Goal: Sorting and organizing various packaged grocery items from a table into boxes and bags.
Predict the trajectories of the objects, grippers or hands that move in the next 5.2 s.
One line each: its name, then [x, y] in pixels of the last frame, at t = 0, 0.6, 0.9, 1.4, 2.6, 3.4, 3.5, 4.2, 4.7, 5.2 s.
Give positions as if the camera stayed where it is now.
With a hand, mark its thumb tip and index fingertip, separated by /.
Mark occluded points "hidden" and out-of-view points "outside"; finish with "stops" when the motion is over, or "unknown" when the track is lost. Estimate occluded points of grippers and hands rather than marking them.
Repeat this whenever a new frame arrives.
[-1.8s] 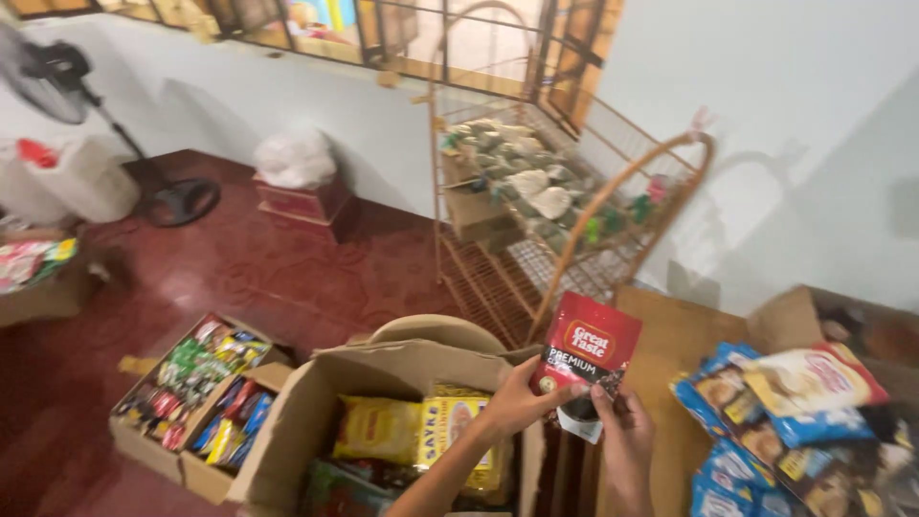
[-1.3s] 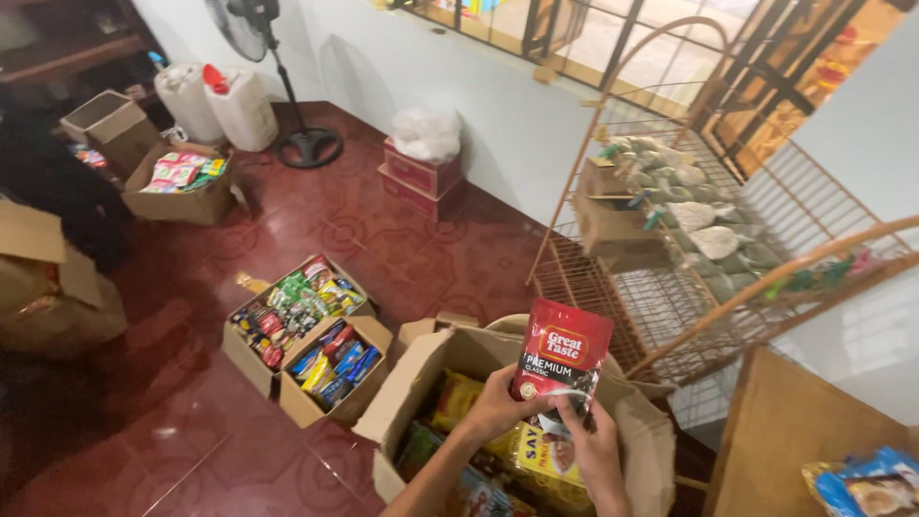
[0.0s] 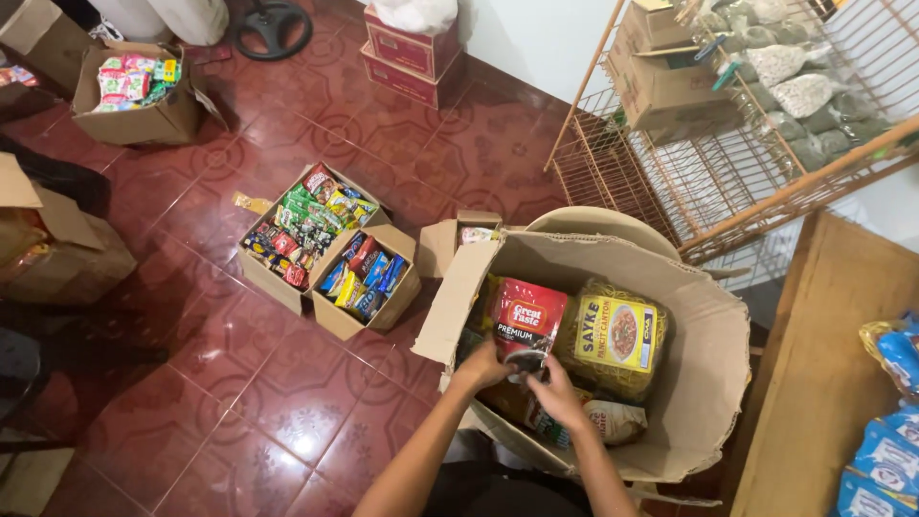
red Great Taste coffee pouch: [527, 327] [529, 303] [517, 305] [514, 301] [501, 310] stops
left hand: [517, 368]/[503, 332] [513, 335]/[498, 294] [506, 339]/[487, 307] [511, 330]/[497, 303] [676, 356]/[673, 340] outside outside outside outside/[908, 351] [813, 353]/[824, 301]
right hand: [527, 375]/[528, 353] [532, 347]/[538, 322] [527, 345]/[526, 333] [528, 344]/[538, 323] [704, 388]/[711, 369] outside outside outside outside [886, 369]/[847, 339]

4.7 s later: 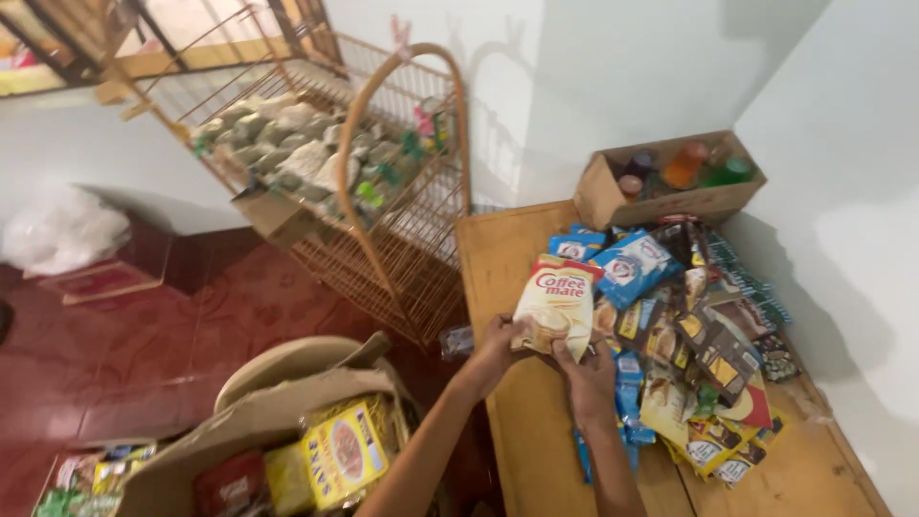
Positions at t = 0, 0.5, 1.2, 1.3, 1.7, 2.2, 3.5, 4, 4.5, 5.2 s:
Coffee mate creamer pouch: [557, 307] [381, 364] [185, 476] [167, 488] [166, 508] [235, 504] [316, 455] [319, 457] [325, 451] [320, 465]
left hand: [525, 319]/[527, 316] [377, 399]/[378, 345] [206, 513]/[210, 458] outside/[197, 467] [185, 490]/[205, 469] [234, 493]/[248, 478] [324, 475]/[313, 450] [318, 484]/[314, 453] [332, 481]/[315, 457] [360, 443]/[357, 428]
right hand: [559, 343]/[569, 326] [444, 371]/[420, 360] [234, 459]/[244, 447] [217, 469]/[229, 454] [196, 496]/[206, 477] [270, 495]/[270, 492] [331, 480]/[335, 450] [340, 474]/[347, 443] [349, 476]/[353, 449] [375, 440]/[377, 420]

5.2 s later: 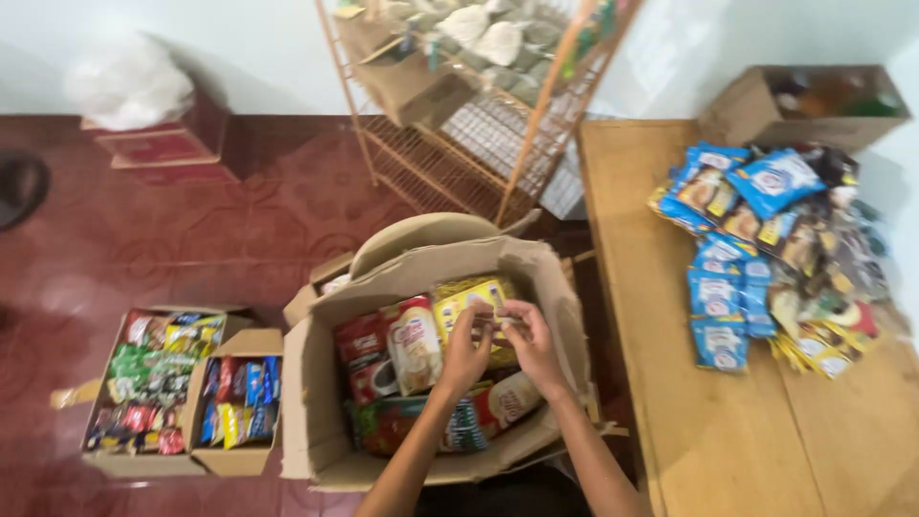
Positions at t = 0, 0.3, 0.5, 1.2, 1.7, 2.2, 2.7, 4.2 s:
blue Bear Brand milk pouch: [774, 181] [774, 181] [774, 181] [774, 181] [780, 205] [763, 215] [805, 227] [668, 265]
left hand: [490, 325]/[489, 310] [573, 327]/[577, 311] [628, 323]/[634, 306] [730, 282]/[744, 269] [745, 217]/[761, 201] [750, 224]/[735, 203] [796, 225]/[791, 205] [644, 223]/[636, 198]
right hand: [506, 324]/[505, 306] [593, 329]/[595, 308] [651, 333]/[657, 313] [769, 303]/[777, 287] [758, 232]/[788, 224] [783, 222]/[790, 225] [825, 238]/[828, 235] [745, 269]/[721, 246]

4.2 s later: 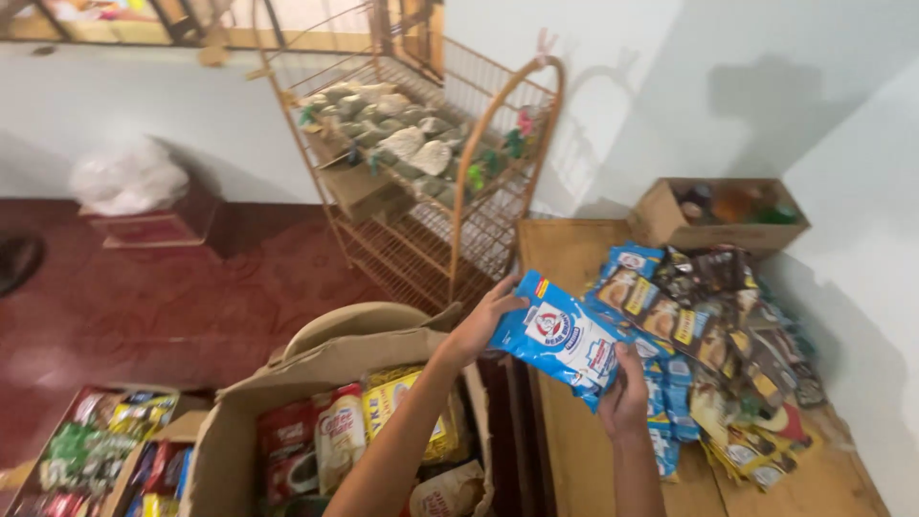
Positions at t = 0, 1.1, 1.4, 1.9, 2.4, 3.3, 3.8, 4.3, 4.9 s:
blue Bear Brand milk pouch: [561, 340] [298, 369] [297, 378] [285, 400] [287, 424] [317, 450] [318, 446] [327, 445] [336, 446]
left hand: [524, 300]/[527, 279] [276, 370]/[284, 331] [272, 382]/[281, 335] [267, 402]/[275, 354] [292, 428]/[297, 395] [320, 452]/[309, 439] [323, 447]/[302, 429] [334, 447]/[299, 423] [342, 460]/[327, 444]
right hand: [623, 345]/[608, 324] [346, 396]/[354, 343] [323, 376]/[326, 359] [307, 394]/[312, 374] [310, 418]/[313, 401] [339, 457]/[351, 434] [342, 458]/[355, 428] [350, 470]/[356, 429] [359, 471]/[360, 451]

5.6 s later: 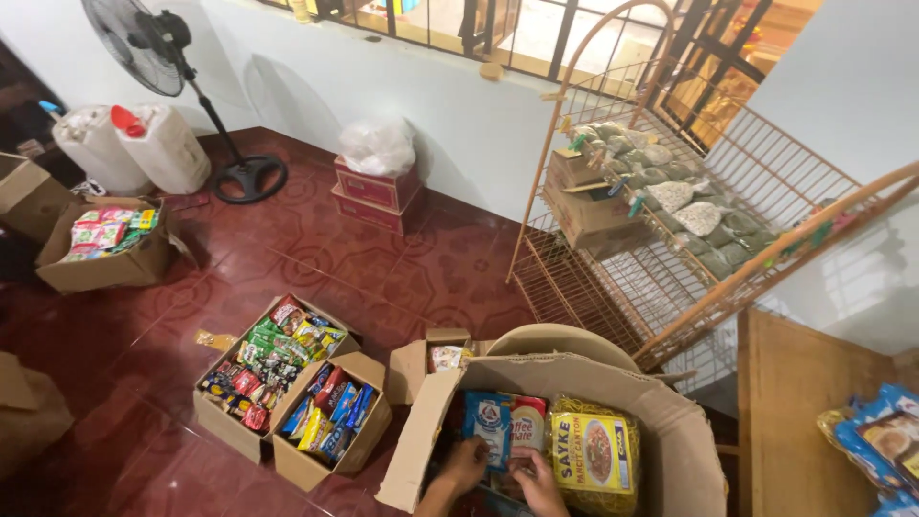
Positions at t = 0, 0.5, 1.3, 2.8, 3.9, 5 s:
blue Bear Brand milk pouch: [487, 428] [484, 429] [488, 431] [446, 432] stops
left hand: [485, 454]/[488, 449] [480, 455]/[483, 450] [479, 462]/[480, 459] [529, 466]/[529, 469] [612, 493]/[612, 489] outside
right hand: [514, 470]/[512, 451] [512, 472]/[509, 454] [512, 474]/[506, 456] [537, 476]/[538, 462] [614, 498]/[617, 486] outside

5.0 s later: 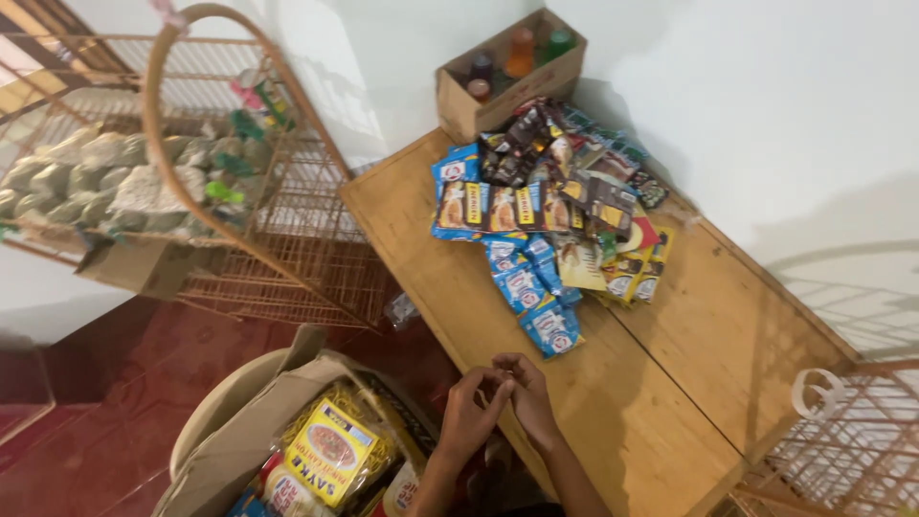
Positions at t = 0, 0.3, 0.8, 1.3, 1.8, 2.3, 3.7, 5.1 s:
small green and yellow sachet: [606, 248] [606, 248] [606, 248] [608, 248] [593, 254] [486, 317] outside hidden
left hand: [510, 385]/[502, 381] [539, 373]/[534, 370] [580, 308]/[576, 309] [599, 272]/[598, 257] [590, 263]/[581, 259] [483, 311]/[480, 302] [308, 502]/[283, 504] [319, 410]/[318, 401]
right hand: [501, 372]/[496, 362] [539, 369]/[532, 359] [596, 306]/[597, 297] [603, 269]/[614, 250] [595, 275]/[600, 263] [507, 314]/[502, 309] [321, 506]/[305, 495] [313, 405]/[315, 398]

